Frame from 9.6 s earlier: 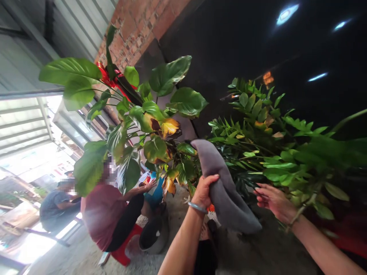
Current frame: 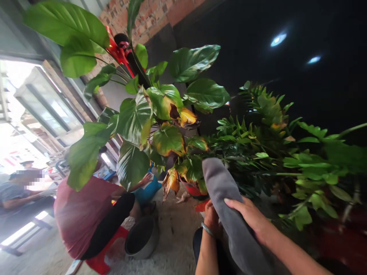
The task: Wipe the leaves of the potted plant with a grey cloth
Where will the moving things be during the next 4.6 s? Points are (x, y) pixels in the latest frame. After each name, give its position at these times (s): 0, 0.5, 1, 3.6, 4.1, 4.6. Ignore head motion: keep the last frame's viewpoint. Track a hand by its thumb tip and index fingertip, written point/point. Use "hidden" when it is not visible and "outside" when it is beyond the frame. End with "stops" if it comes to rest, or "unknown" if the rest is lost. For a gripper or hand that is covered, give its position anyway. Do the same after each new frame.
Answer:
grey cloth: (232, 214) (228, 207) (232, 212) (232, 214) (247, 211) hidden
right hand: (227, 204)/(224, 206) (223, 197)/(221, 198) (230, 204)/(225, 204) (227, 207)/(226, 209) (246, 206)/(244, 206) unknown

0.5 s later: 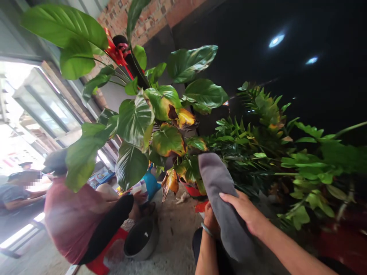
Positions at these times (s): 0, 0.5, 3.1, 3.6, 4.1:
grey cloth: (226, 206) (230, 211) (230, 214) (245, 210) hidden
right hand: (222, 197)/(219, 198) (228, 204)/(224, 204) (225, 207)/(224, 209) (244, 205)/(241, 205) unknown

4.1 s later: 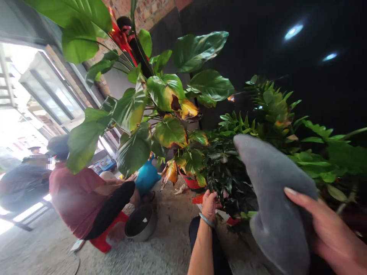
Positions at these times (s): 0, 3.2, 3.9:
grey cloth: hidden (233, 208) (255, 224)

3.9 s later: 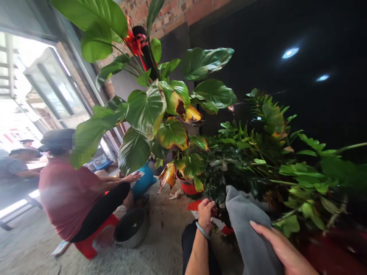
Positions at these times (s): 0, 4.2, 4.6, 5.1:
grey cloth: (251, 232) (202, 223) (237, 230) (254, 231)
left hand: (216, 200)/(213, 204) (199, 203)/(193, 201) (239, 246)/(228, 226) (258, 236)/(250, 221)
right hand: (252, 216)/(252, 220) (238, 204)/(234, 201) (245, 205)/(249, 205) (253, 203)/(253, 199)

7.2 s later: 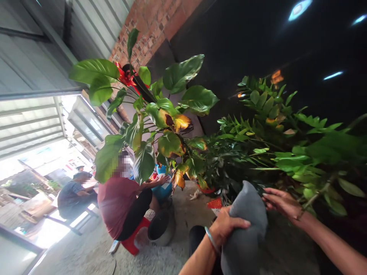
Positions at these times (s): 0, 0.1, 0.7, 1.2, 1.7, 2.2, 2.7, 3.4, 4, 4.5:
grey cloth: (245, 229) (242, 221) (253, 227) (252, 231) (235, 235) (231, 235) (227, 231) (216, 218) (213, 201) (215, 199)
left hand: (251, 221)/(249, 212) (245, 216)/(244, 204) (260, 219)/(253, 207) (259, 217)/(251, 207) (245, 225)/(242, 213) (236, 223)/(234, 215) (233, 218)/(230, 216) (220, 205)/(220, 202) (210, 179)/(207, 178) (214, 180)/(211, 178)

